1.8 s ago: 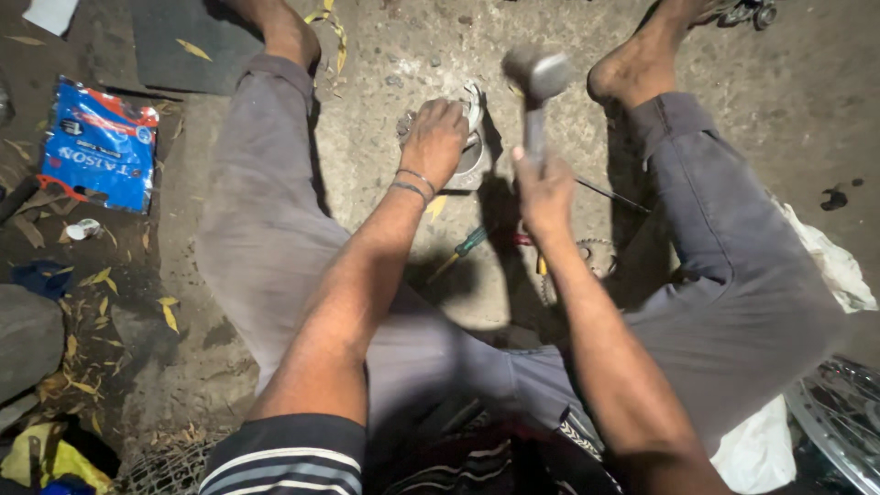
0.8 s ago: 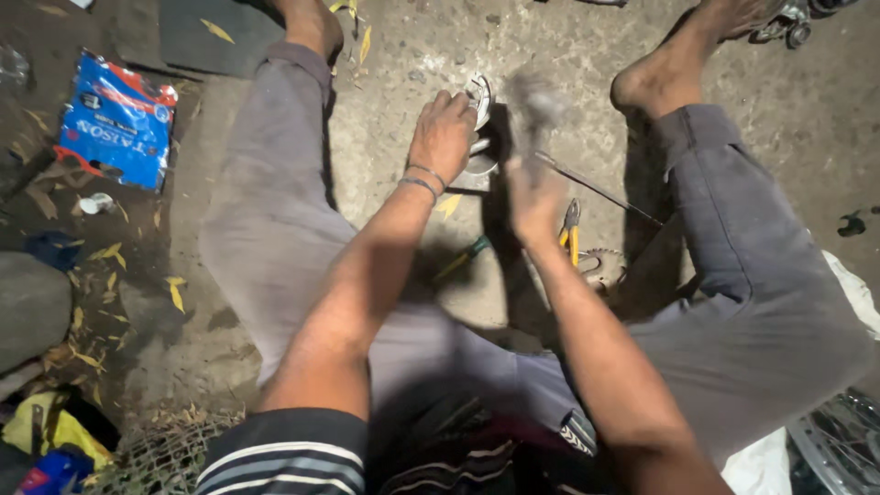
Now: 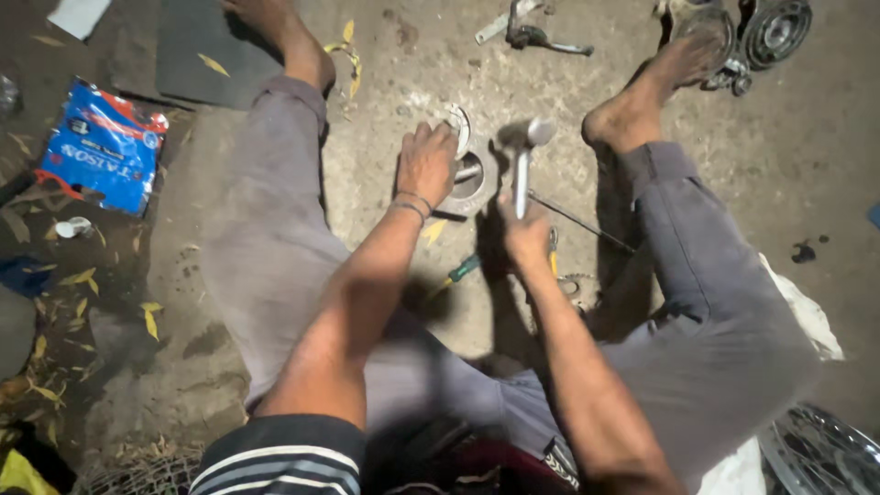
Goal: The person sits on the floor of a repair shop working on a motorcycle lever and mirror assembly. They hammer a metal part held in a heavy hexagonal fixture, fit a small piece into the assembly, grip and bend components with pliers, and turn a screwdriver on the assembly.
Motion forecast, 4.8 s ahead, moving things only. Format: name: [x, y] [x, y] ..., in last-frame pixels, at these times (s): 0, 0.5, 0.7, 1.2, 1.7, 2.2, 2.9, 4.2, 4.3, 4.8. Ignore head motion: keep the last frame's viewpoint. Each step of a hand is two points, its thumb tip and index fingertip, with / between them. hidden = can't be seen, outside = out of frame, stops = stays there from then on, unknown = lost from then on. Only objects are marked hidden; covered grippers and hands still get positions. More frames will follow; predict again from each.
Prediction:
steel hammer: [523, 158] [495, 166] [585, 132] [522, 159] [722, 145] [528, 135] [504, 158] [658, 197] [503, 166] [816, 199]
curved metal brake shoe: [461, 132] [460, 135] [460, 130] [462, 129] [456, 132] [464, 126] [466, 136] [482, 143] stops
left hand: [454, 160]/[454, 146] [461, 165]/[458, 147] [459, 162]/[454, 150] [457, 159]/[456, 143] [443, 158]/[447, 151] [459, 145]/[461, 136] [452, 122]/[486, 101] [461, 136]/[465, 129] stops
right hand: [497, 190]/[503, 210] [485, 190]/[495, 198] [537, 177]/[545, 195] [483, 187]/[495, 187] [591, 146]/[591, 152] [503, 185]/[515, 201] [484, 201]/[493, 218] [557, 176]/[559, 182] [495, 186]/[504, 200] [725, 195]/[670, 182]

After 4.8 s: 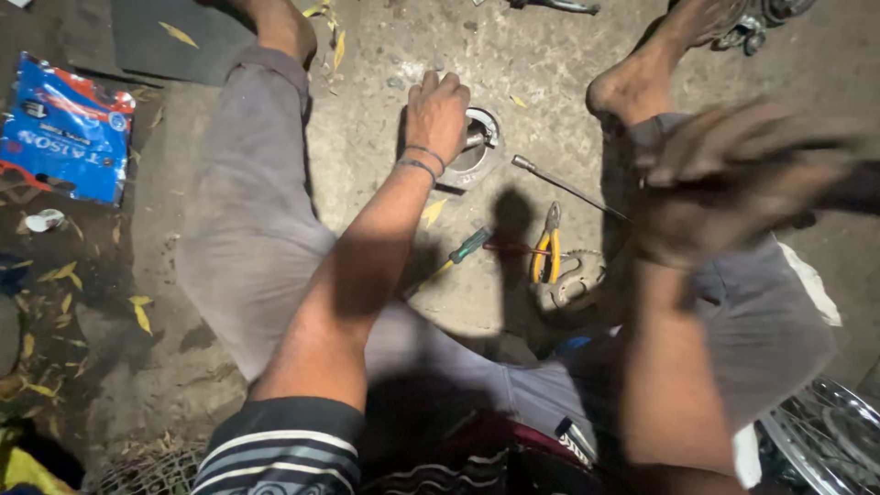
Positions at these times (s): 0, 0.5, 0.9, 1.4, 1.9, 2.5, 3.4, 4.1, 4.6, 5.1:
steel hammer: [853, 186] [777, 75] [516, 147] [616, 152] [879, 168] [864, 119] [585, 141] [521, 134] stops
curved metal brake shoe: [478, 117] [479, 117] [475, 117] [473, 117] [476, 118] [476, 115] [460, 114] [497, 154] [481, 102] [466, 118]
left hand: [461, 113]/[464, 102] [467, 115]/[463, 98] [465, 122]/[460, 102] [462, 117]/[459, 100] [466, 124]/[463, 104] [464, 124]/[459, 102] [450, 112]/[456, 96] [498, 133]/[512, 118] [477, 116]/[484, 89] [456, 119]/[457, 106]
right hand: [752, 180]/[691, 165] [666, 120]/[663, 139] [487, 191]/[497, 203] [525, 153]/[536, 161] [752, 105]/[696, 155] [696, 126]/[709, 134] [537, 186]/[550, 206] [506, 161]/[500, 154] [516, 164]/[522, 175] [476, 171]/[485, 169]

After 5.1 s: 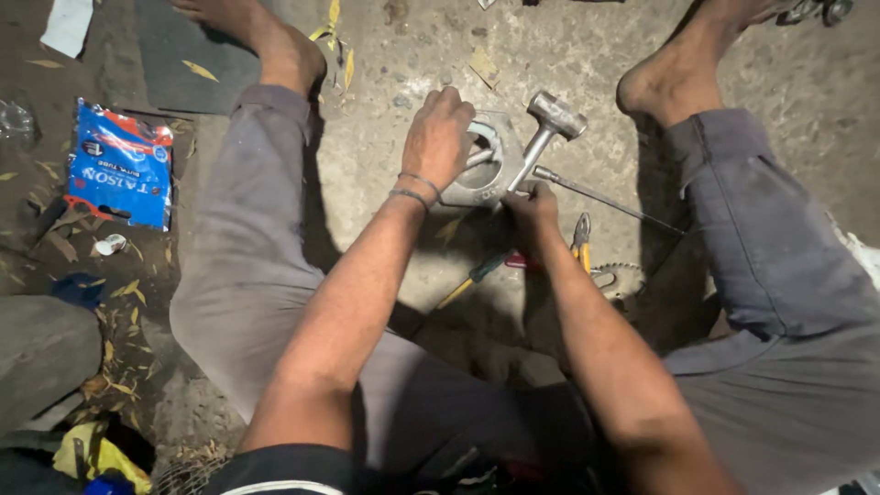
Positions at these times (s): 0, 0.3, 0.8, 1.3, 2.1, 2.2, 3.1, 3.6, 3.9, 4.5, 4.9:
steel hammer: [542, 140] [543, 138] [541, 143] [550, 142] [696, 136] [746, 167] [573, 138] [536, 161] [825, 101] [762, 119] [582, 131]
curved metal brake shoe: [481, 131] [485, 127] [492, 117] [497, 119] [491, 120] [491, 118] [488, 123] stops
left hand: [470, 133]/[470, 119] [471, 139]/[472, 123] [482, 127]/[478, 112] [488, 123]/[483, 108] [479, 118]/[477, 103] [478, 120]/[477, 104] [479, 127]/[475, 109] stops
right hand: [498, 183]/[509, 179] [513, 162]/[524, 168] [489, 194]/[520, 181] [542, 144]/[537, 166] [647, 198]/[621, 207] [669, 217]/[626, 209] [560, 172]/[543, 204] [525, 181]/[524, 208] [694, 170]/[649, 187] [640, 159]/[608, 188] [560, 162]/[557, 194]

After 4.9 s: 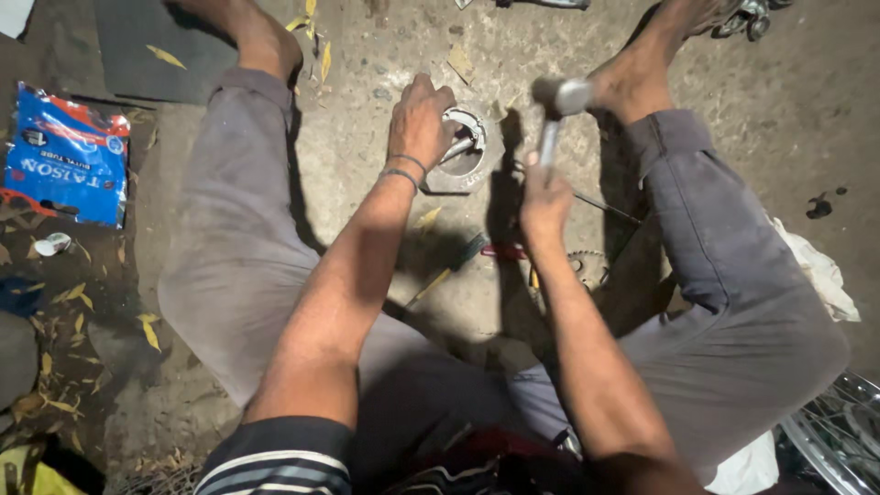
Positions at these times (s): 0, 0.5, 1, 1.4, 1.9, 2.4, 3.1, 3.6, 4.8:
steel hammer: [554, 121] [526, 142] [509, 151] [525, 113] [527, 147] [525, 156] stops
curved metal brake shoe: [463, 118] [454, 111] [455, 121] [458, 118] [458, 113] [476, 132] [492, 123] [494, 119] [449, 88]
left hand: [456, 124]/[452, 103] [444, 112]/[449, 87] [441, 114]/[454, 102] [444, 113]/[455, 103] [442, 112]/[451, 96] [473, 121]/[462, 122] [468, 132]/[477, 106] [477, 134]/[489, 99] [445, 37]/[461, 51]
right hand: [531, 154]/[529, 185] [512, 166]/[524, 183] [496, 177]/[501, 190] [500, 155]/[495, 167] [498, 171]/[503, 185] [485, 151]/[492, 132] [505, 145]/[523, 125] [502, 146]/[515, 123] [548, 138]/[558, 130]

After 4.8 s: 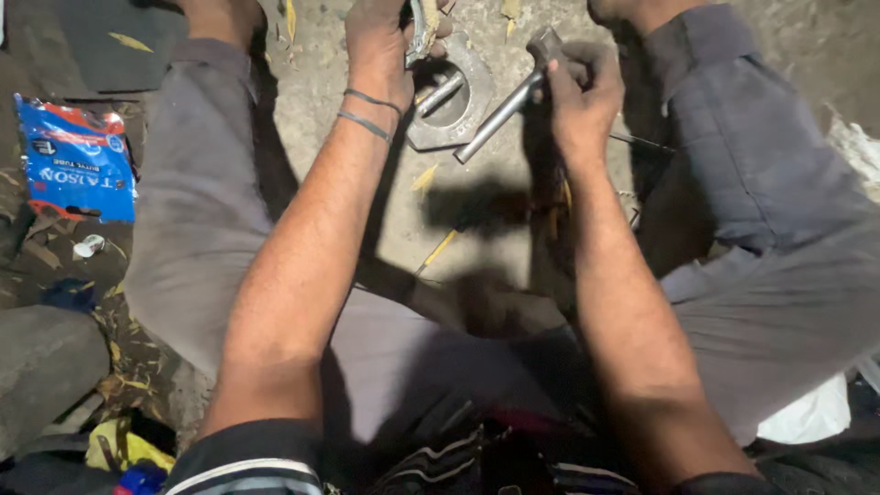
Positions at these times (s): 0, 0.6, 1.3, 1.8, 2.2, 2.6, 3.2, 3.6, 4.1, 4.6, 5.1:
curved metal brake shoe: [422, 28] outside outside outside outside outside outside outside outside outside outside
green and yellow screwdriver: [455, 231] [455, 231] [455, 231] [435, 234] [435, 231] [474, 192] [585, 67] [571, 104] [604, 128] [577, 142] [574, 146]
right hand: [553, 69]/[566, 57] [535, 160]/[568, 142] [462, 202]/[485, 186] [444, 210]/[475, 181] [451, 214]/[448, 203] [516, 199]/[524, 181] [583, 109]/[585, 119] [580, 140]/[587, 148] [626, 167]/[641, 126] [599, 180]/[613, 135] [588, 184]/[605, 143]

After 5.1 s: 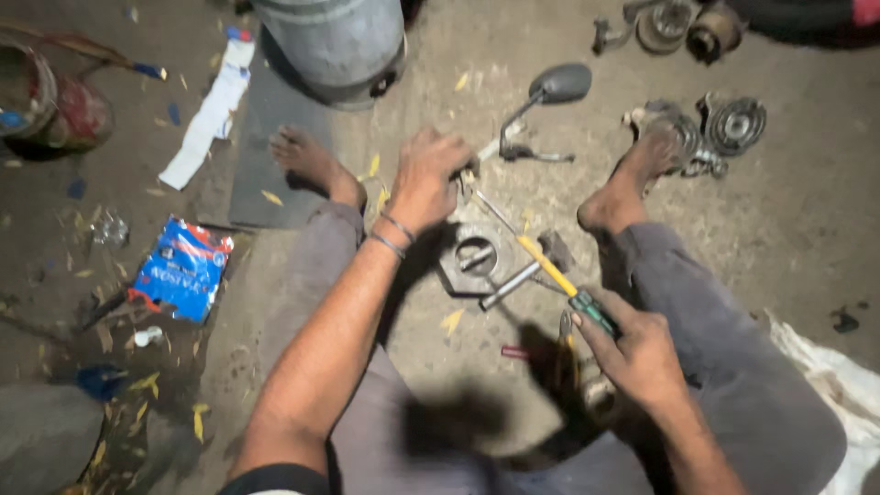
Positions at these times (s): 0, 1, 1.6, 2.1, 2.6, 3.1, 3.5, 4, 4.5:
steel hammer: [531, 271] [531, 271] [531, 271] [540, 265] [560, 264] [526, 254] [619, 225] [559, 222] [532, 253]
curved metal brake shoe: [465, 177] [445, 158] [466, 199] [481, 226] [487, 234] stops
green and yellow screwdriver: [568, 287] [519, 299] [486, 312] [489, 350] stops
left hand: [450, 179]/[471, 164] [467, 144]/[447, 160] [466, 150]/[459, 161] [465, 229]/[476, 212] [477, 239]/[481, 224] [484, 237]/[481, 225] [484, 236]/[480, 224] [483, 241]/[484, 223] [483, 239]/[488, 222]
right hand: [580, 318]/[591, 292] [529, 325]/[529, 298] [501, 335]/[507, 309] [522, 275]/[542, 281] [549, 264]/[551, 272] [522, 260]/[525, 273] [573, 246]/[574, 264] [534, 245]/[545, 254] [518, 262]/[527, 277]

